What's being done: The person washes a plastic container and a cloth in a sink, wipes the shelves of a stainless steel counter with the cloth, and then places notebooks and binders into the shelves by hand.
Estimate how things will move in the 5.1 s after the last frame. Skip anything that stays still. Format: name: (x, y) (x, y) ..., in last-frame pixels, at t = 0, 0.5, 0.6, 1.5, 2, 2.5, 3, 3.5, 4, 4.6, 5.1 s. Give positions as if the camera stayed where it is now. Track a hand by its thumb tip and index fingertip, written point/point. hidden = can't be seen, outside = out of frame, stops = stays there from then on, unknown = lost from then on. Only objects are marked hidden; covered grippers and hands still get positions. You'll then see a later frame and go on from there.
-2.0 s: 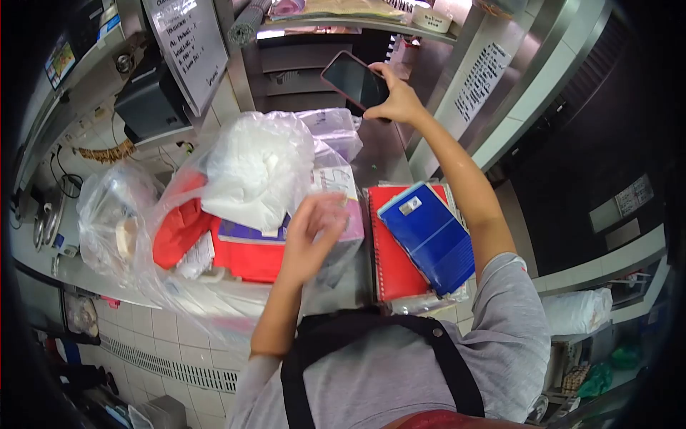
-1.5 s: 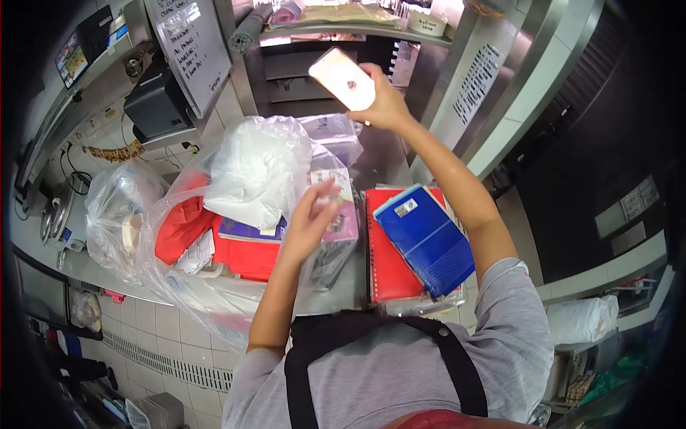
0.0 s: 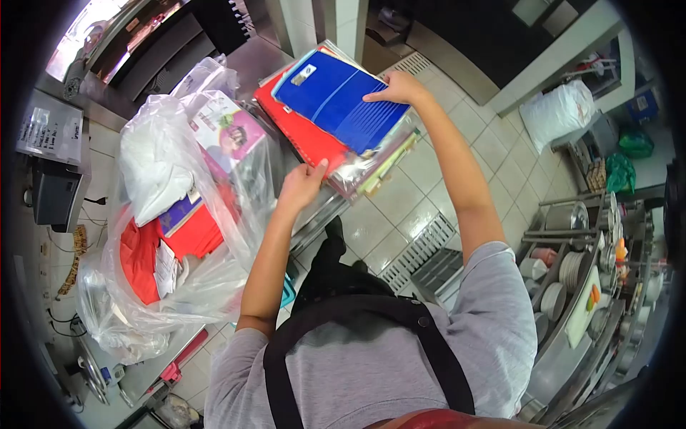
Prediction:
blue notebook stack: (339, 101) (353, 137) (360, 152) (171, 191) (180, 201) stops
red spiral binder with white label: (314, 134) (314, 134) (314, 134) (314, 134) (327, 113) (343, 119) (353, 168) (393, 291) (356, 264) (336, 224) (327, 215)
left hand: (325, 163)/(315, 179) (320, 178)/(297, 175) (322, 191)/(317, 193) (168, 225)/(166, 218) (277, 167)/(269, 161) (322, 151)/(304, 153) (326, 205)/(318, 197) (349, 307)/(346, 279) (336, 268)/(334, 262) (317, 224)/(304, 218) (317, 224)/(307, 218)
right hand: (366, 101)/(384, 86) (385, 163)/(401, 168) (388, 186)/(393, 188) (250, 187)/(267, 152) (366, 90)/(393, 88) (374, 106)/(371, 98) (395, 175)/(389, 170) (416, 322)/(416, 308) (370, 275)/(371, 271) (342, 230)/(344, 224) (312, 226)/(318, 222)

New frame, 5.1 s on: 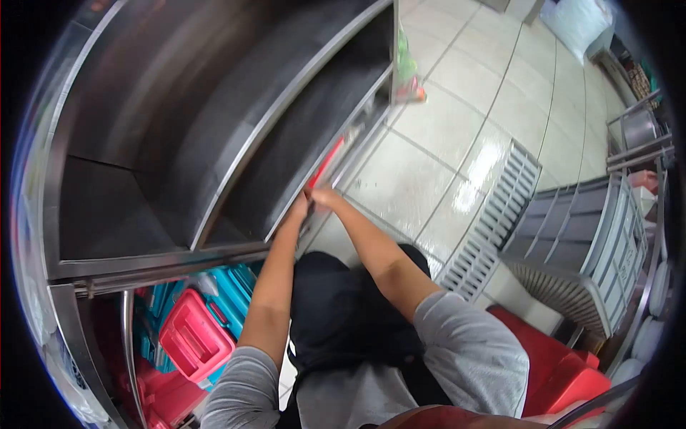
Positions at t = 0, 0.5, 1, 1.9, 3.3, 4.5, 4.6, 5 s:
folder stack with light green cover: hidden hidden hidden hidden hidden (360, 176) (361, 179) (345, 181)
left hand: (305, 180)/(288, 177) outside unknown
right hand: (304, 192)/(318, 187) (500, 7)/(498, 29) unknown

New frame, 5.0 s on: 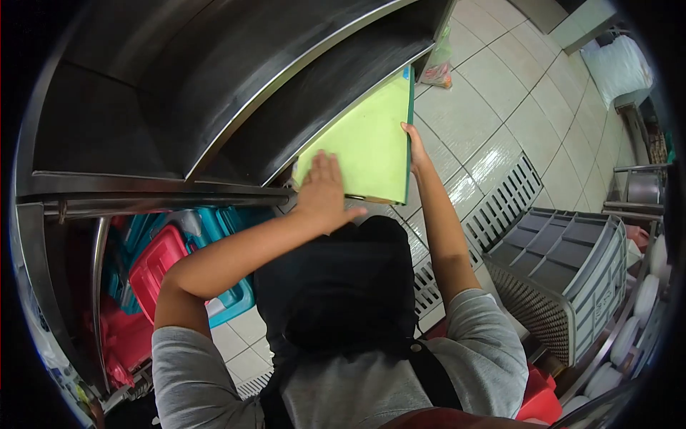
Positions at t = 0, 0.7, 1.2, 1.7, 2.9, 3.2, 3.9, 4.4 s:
folder stack with light green cover: (364, 142) (300, 162) hidden hidden hidden hidden hidden hidden
left hand: (360, 201)/(325, 160) (311, 197)/(306, 162) (296, 188)/(289, 170) (425, 266)/(394, 139) unknown
right hand: (402, 126)/(389, 128) (317, 129)/(343, 128) (301, 142)/(306, 139) (354, 120)/(361, 148) unknown

